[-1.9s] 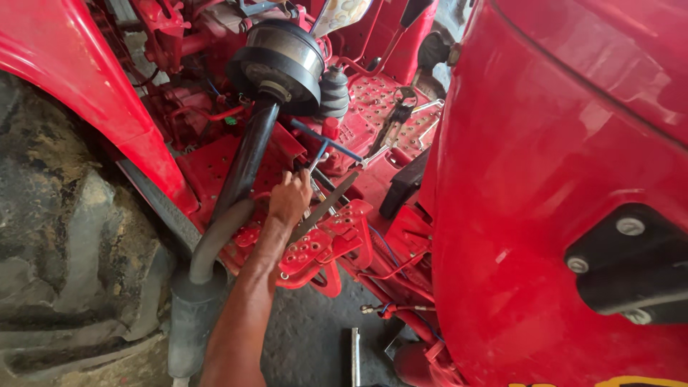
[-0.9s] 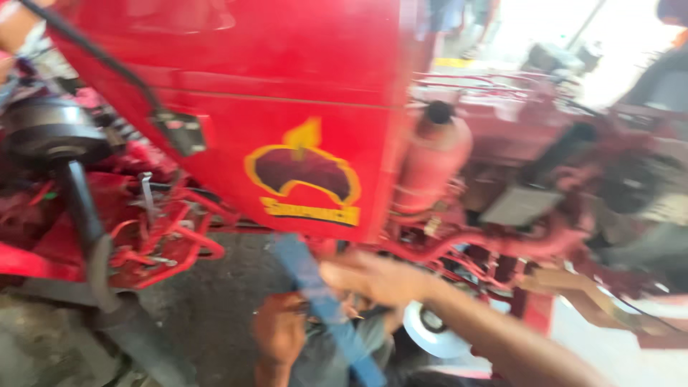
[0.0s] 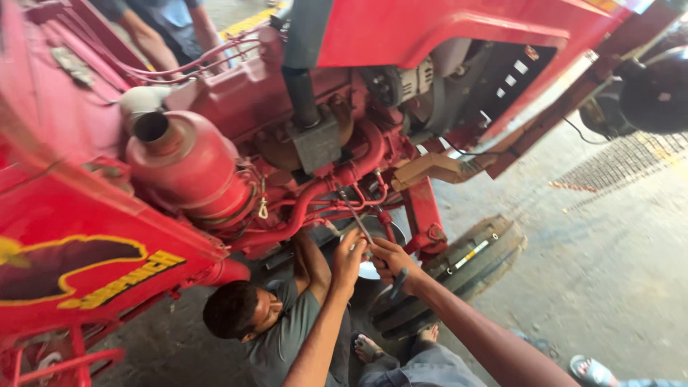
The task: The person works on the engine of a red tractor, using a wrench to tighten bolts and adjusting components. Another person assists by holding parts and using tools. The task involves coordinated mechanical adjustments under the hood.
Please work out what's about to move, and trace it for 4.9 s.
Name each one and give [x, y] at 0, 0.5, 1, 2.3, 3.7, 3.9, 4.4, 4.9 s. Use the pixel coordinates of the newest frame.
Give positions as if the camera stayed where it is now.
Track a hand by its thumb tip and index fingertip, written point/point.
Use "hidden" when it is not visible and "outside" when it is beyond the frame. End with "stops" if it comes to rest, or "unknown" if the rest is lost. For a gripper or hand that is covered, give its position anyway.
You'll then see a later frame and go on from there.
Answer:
blue T-handle socket wrench: [369, 239] [360, 231] [370, 225] [370, 226] [376, 235] [379, 232] [373, 233] [362, 225]
left hand: [363, 240]/[365, 230] [360, 251]/[356, 238] [400, 268]/[382, 264] [363, 235]/[369, 231] [399, 253]/[406, 243] [416, 251]/[409, 248] [360, 282]/[363, 278] [381, 258]/[375, 239]
right hand: [373, 246]/[364, 243] [368, 246]/[363, 246] [364, 236]/[359, 240] [388, 264]/[388, 278] [369, 246]/[371, 253] [369, 243]/[370, 250] [372, 246]/[371, 249] [364, 246]/[362, 250]

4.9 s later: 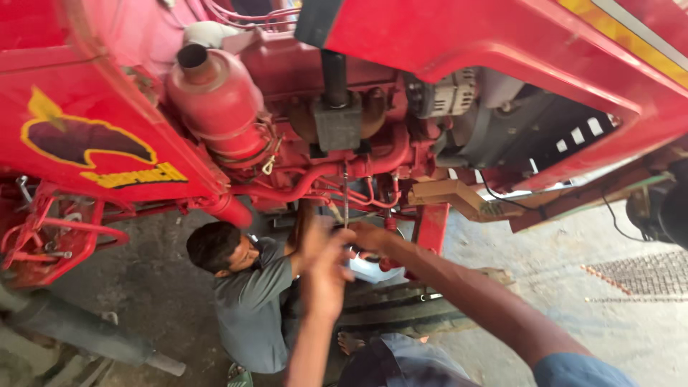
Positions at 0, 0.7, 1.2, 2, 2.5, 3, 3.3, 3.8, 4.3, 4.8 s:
left hand: [335, 252]/[338, 233] [338, 262]/[368, 258] [322, 283]/[301, 264] [324, 245]/[329, 233] [350, 268]/[331, 258] [367, 283]/[348, 274] [337, 272]/[352, 276] [353, 275]/[340, 271] [353, 280]/[330, 280] [343, 277]/[340, 275]
right hand: [339, 238]/[337, 241] [333, 239]/[334, 248] [330, 234]/[331, 245] [326, 216]/[324, 223] [343, 228]/[341, 232] [340, 238]/[338, 247] [343, 240]/[340, 249] [344, 241]/[342, 249] [343, 242]/[340, 247] [340, 248]/[341, 252]

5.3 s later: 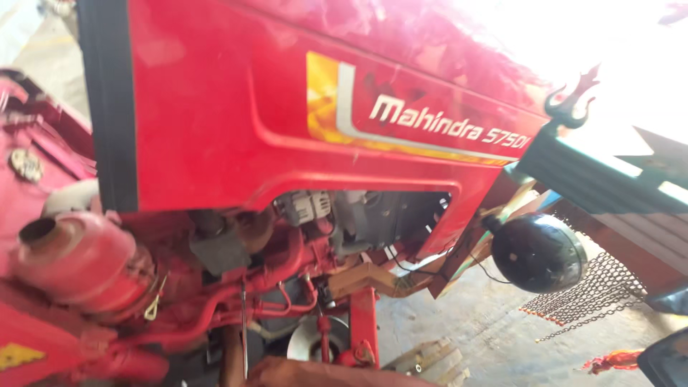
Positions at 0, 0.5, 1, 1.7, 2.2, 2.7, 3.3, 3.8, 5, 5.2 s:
blue T-handle socket wrench: [245, 349] [260, 325] [265, 337] [265, 325] [270, 333] [267, 324] [273, 328] [262, 327] [268, 329] [272, 325]
left hand: [286, 340]/[280, 339] [257, 371]/[257, 372] outside [271, 376]/[264, 375] outside [261, 383]/[279, 370] [266, 386]/[280, 379] [257, 386]/outside [263, 383]/[263, 381] outside/[268, 380]
right hand: outside/[252, 370] [260, 351]/[259, 358] [264, 358]/[263, 363] [267, 349]/[270, 353] [268, 356]/[269, 363] [265, 351]/[268, 357] [269, 348]/[271, 357] [254, 341]/[255, 355] [266, 339]/[268, 347] [265, 338]/[268, 347]

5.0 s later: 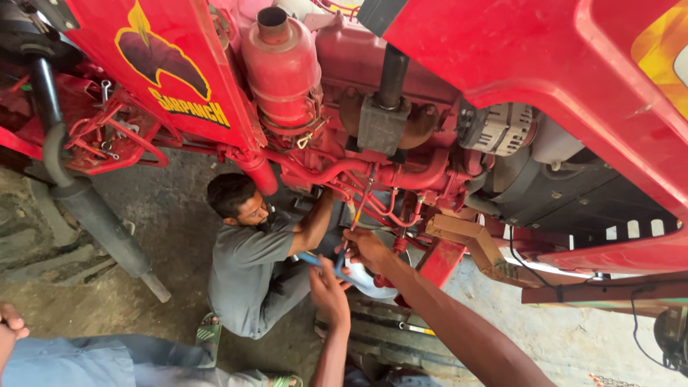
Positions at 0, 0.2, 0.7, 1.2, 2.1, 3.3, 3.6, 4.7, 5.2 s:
blue T-handle socket wrench: [354, 226] [357, 225] [355, 230] [351, 229] [320, 258] [385, 235] [387, 230] [376, 229] [381, 224]
left hand: [330, 263]/[329, 261] [323, 267]/[331, 263] [330, 267]/[338, 268] [331, 270]/[338, 272] [304, 290]/[296, 288] [373, 274]/[374, 269] [381, 274]/[377, 268] [354, 241]/[356, 244] [357, 256]/[382, 251]
right hand: [347, 232]/[345, 239] [347, 231]/[344, 240] [347, 235]/[344, 242] [345, 235]/[342, 243] [310, 267]/[305, 275] [381, 233]/[374, 242] [382, 233]/[375, 242] [388, 278]/[385, 277] [366, 237]/[345, 214]

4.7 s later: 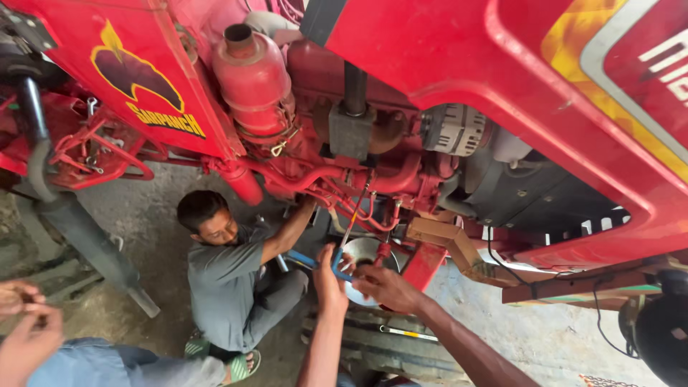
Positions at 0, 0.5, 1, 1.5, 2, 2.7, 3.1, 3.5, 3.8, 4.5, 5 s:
left hand: [326, 244]/[328, 248] [330, 260]/[356, 254] [336, 259]/[339, 229] [323, 274]/[305, 250] [303, 252]/[337, 236] [340, 253]/[341, 256] [312, 246]/[307, 235] [305, 259]/[312, 258] [365, 273]/[376, 275] [354, 278]/[367, 278] [327, 284]/[324, 260]
right hand: [358, 280]/[357, 280] [333, 239]/[313, 217] [340, 257]/[336, 234] [347, 253]/[335, 243] [344, 254]/[337, 237] [350, 236]/[340, 236] [345, 239]/[344, 243] [347, 233]/[343, 237] [342, 240]/[341, 244] [336, 225]/[335, 231] [344, 229]/[342, 234]

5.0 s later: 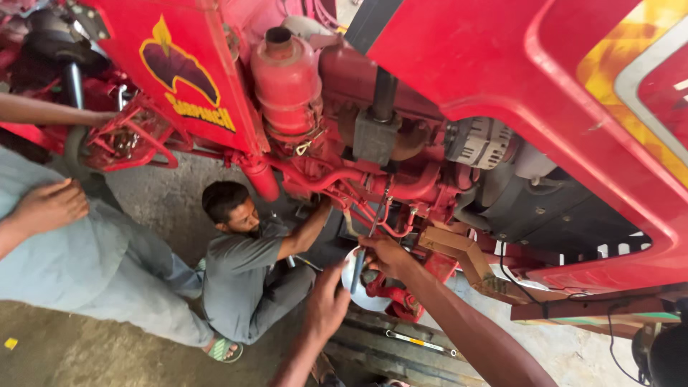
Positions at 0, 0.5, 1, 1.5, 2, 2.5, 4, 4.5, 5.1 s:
blue T-handle socket wrench: [373, 229] [371, 239] [369, 231] [372, 235] [369, 233] [368, 235] [366, 244] stops
left hand: [344, 285]/[344, 261] [360, 272]/[383, 271] [332, 268]/[325, 240] [362, 276]/[378, 263] [352, 289]/[343, 281] [363, 277]/[365, 255] [339, 273]/[340, 273] [347, 278]/[349, 279] [360, 289]/[340, 283]
right hand: [363, 236]/[360, 241] [361, 240]/[360, 248] [360, 236]/[360, 244] [360, 241]/[358, 248] [362, 237]/[362, 239] [355, 242]/[354, 251] [357, 252]/[353, 257] stops

